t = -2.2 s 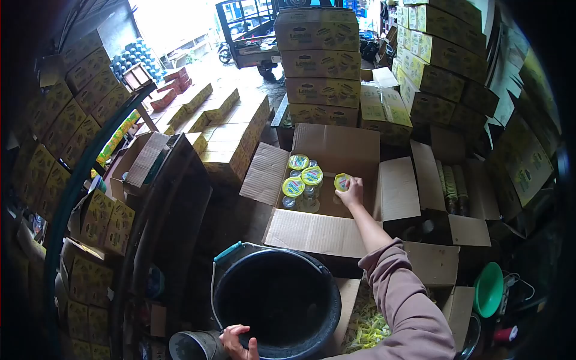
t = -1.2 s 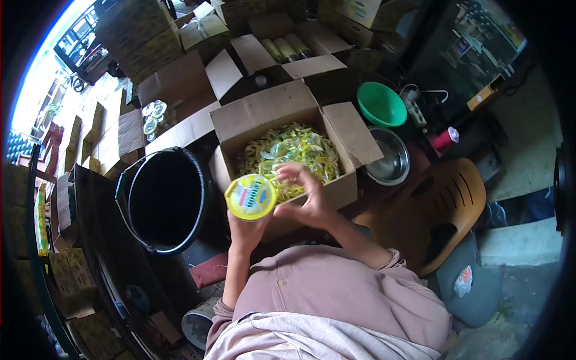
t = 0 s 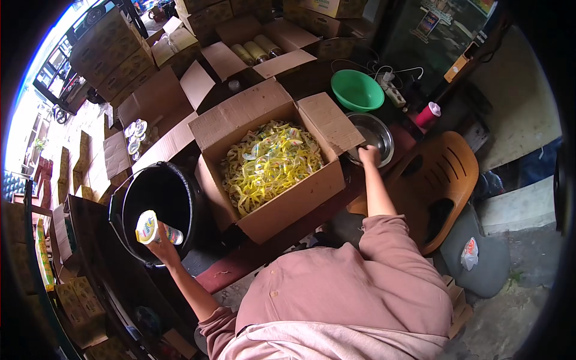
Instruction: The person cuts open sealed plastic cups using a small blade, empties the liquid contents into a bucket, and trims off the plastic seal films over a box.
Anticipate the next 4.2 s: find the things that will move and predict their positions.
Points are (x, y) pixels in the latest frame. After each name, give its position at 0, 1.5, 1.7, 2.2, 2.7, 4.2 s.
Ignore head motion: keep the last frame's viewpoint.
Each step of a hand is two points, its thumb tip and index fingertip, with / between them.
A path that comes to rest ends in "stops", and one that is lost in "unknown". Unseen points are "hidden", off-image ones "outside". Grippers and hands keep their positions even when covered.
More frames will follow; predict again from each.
clear plastic cup with yellow rim: (157, 230) (147, 224) (149, 223) (150, 223) (151, 223) (145, 225)
small metal blade: (362, 148) (137, 221) (134, 226) (135, 226) (139, 224) (133, 217)
left hand: (158, 223)/(149, 221) (160, 218)/(137, 217) (163, 219)/(141, 216) (163, 220)/(140, 216) (163, 221)/(141, 216) (155, 218)/(133, 227)
right hand: (361, 150)/(363, 149) (155, 219)/(139, 219) (153, 221)/(136, 224) (153, 223)/(137, 224) (156, 221)/(140, 223) (147, 219)/(135, 215)

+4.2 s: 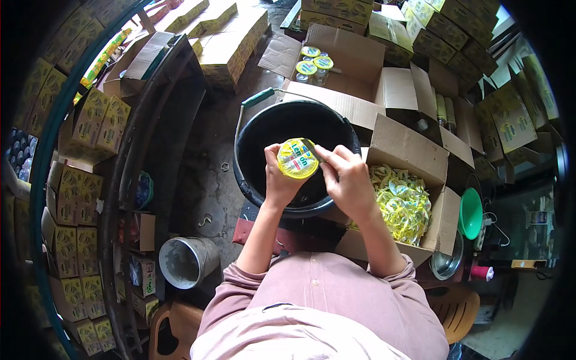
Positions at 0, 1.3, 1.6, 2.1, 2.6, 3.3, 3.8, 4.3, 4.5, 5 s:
clear plastic cup with yellow rim: (297, 159) (298, 160) (298, 160) (297, 158) (275, 166) (271, 160) (270, 151) (274, 183) (276, 186) (281, 190)
small metal blade: (311, 148) (299, 156) (301, 158) (315, 172) (338, 179) (340, 177) (343, 177) (348, 174) (354, 173) (363, 171)
left hand: (314, 166)/(284, 147) (314, 164)/(285, 148) (314, 164)/(286, 147) (311, 165)/(286, 147) (289, 168)/(295, 146) (288, 170)/(293, 149) (286, 160)/(290, 139) (281, 199)/(279, 181) (283, 204)/(282, 185) (289, 204)/(283, 187)
right hand: (326, 168)/(317, 150) (312, 172)/(305, 158) (316, 178)/(308, 163) (329, 188)/(322, 173) (348, 194)/(345, 178) (348, 192)/(347, 175) (351, 192)/(351, 175) (355, 190)/(355, 173) (360, 189)/(361, 172) (362, 188)/(369, 171)

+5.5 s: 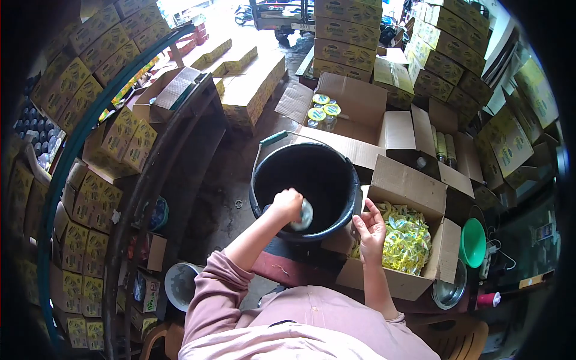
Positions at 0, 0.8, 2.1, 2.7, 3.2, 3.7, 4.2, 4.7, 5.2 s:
clear plastic cup with yellow rim: (293, 214) (296, 222) (316, 193) (318, 196) (320, 202) (323, 210) (341, 211) (407, 250) (425, 270)
small metal blade: (358, 203) (360, 201) (338, 186) (337, 190) (332, 192) (334, 196) (363, 199) (411, 229) (446, 254)
left hand: (296, 224)/(294, 206) (297, 231)/(290, 218) (323, 205)/(314, 178) (322, 207)/(312, 182) (328, 213)/(322, 187) (331, 225)/(337, 202) (341, 230)/(347, 191) (409, 269)/(417, 243) (424, 283)/(434, 271)
right hand: (354, 217)/(364, 199) (356, 215)/(365, 198) (355, 194)/(349, 188) (350, 201)/(346, 193) (348, 203)/(340, 190) (350, 192)/(345, 173) (370, 201)/(371, 182) (428, 245)/(439, 229) (451, 253)/(462, 244)

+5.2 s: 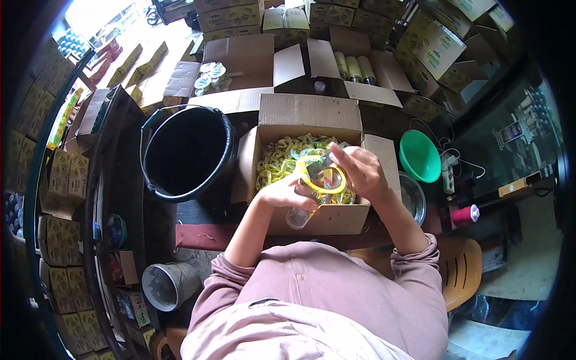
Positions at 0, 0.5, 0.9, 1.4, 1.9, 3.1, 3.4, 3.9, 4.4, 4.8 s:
clear plastic cup with yellow rim: (309, 192) (308, 150) (310, 151) (315, 156) (317, 173) (314, 169) (313, 167) (315, 167) (316, 163) (319, 168)
small metal blade: (320, 164) (331, 141) (329, 140) (326, 144) (325, 151) (321, 151) (318, 150) (320, 145) (326, 143) (328, 147)
left hand: (313, 209)/(327, 191) (314, 169)/(308, 131) (319, 166)/(311, 129) (323, 170)/(313, 139) (328, 183)/(329, 154) (297, 152)/(330, 175) (298, 145)/(324, 173) (308, 139)/(342, 168) (326, 159)/(327, 146) (335, 180)/(335, 155)
right hand: (337, 162)/(331, 142) (354, 150)/(346, 143) (346, 151)/(343, 144) (343, 154)/(338, 143) (341, 156)/(338, 148) (333, 152)/(342, 150) (329, 152)/(330, 142) (334, 153)/(337, 145) (342, 149)/(345, 142) (341, 150)/(345, 145)

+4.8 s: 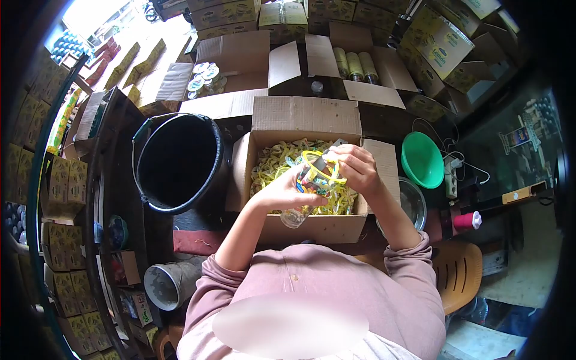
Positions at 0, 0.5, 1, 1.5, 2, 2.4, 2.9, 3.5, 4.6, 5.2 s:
clear plastic cup with yellow rim: (308, 189) (306, 196) (306, 199) (299, 190) (296, 162) (308, 163) (289, 155) (301, 161) (302, 157) (289, 150)
small metal blade: (320, 164) (321, 167) (317, 166) (325, 143) (341, 154) (323, 164) (330, 163) hidden hidden (351, 147)
left hand: (324, 203)/(327, 173) (315, 204)/(326, 192) (302, 201)/(337, 200) (297, 191)/(326, 183) (294, 176)/(303, 143) (298, 174)/(317, 143) (279, 164)/(295, 137) (296, 171)/(310, 143) (292, 165)/(304, 142) (297, 167)/(281, 133)
right hand: (333, 168)/(337, 163) (324, 172)/(331, 166) (319, 174)/(328, 168) (343, 144)/(341, 139) (352, 158)/(352, 152) (329, 165)/(326, 166) (352, 168)/(355, 173) (323, 174)/(327, 176) (328, 175)/(329, 179) (357, 160)/(364, 155)

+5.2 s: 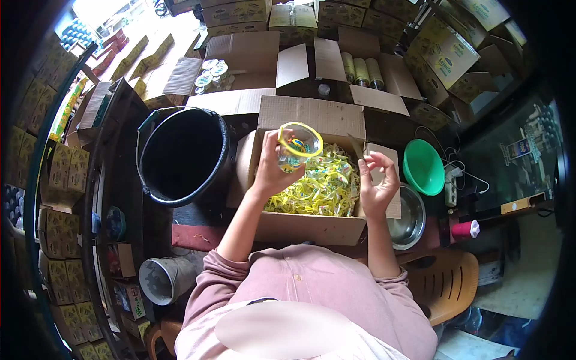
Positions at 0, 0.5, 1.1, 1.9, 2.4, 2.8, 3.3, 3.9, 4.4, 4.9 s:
clear plastic cup with yellow rim: (296, 148) (297, 149) (297, 158) (297, 154) (299, 160) (297, 156) (299, 156) stops
small metal blade: (356, 148) (344, 144) (337, 154) (337, 149) (330, 154) (330, 157) (331, 150) (331, 151) (327, 154) (324, 156)
left hand: (303, 166)/(289, 131) (311, 167)/(290, 131) (317, 178)/(288, 138) (316, 177)/(292, 136) (322, 176)/(292, 141) stops
right hand: (362, 162)/(370, 157) (343, 161)/(348, 151) (333, 169)/(340, 162) (336, 165)/(342, 155) (326, 171)/(333, 163) (326, 173)/(334, 165) (326, 168)/(333, 158) (327, 168)/(332, 157) (329, 167)/(332, 157) (332, 173)/(332, 164)

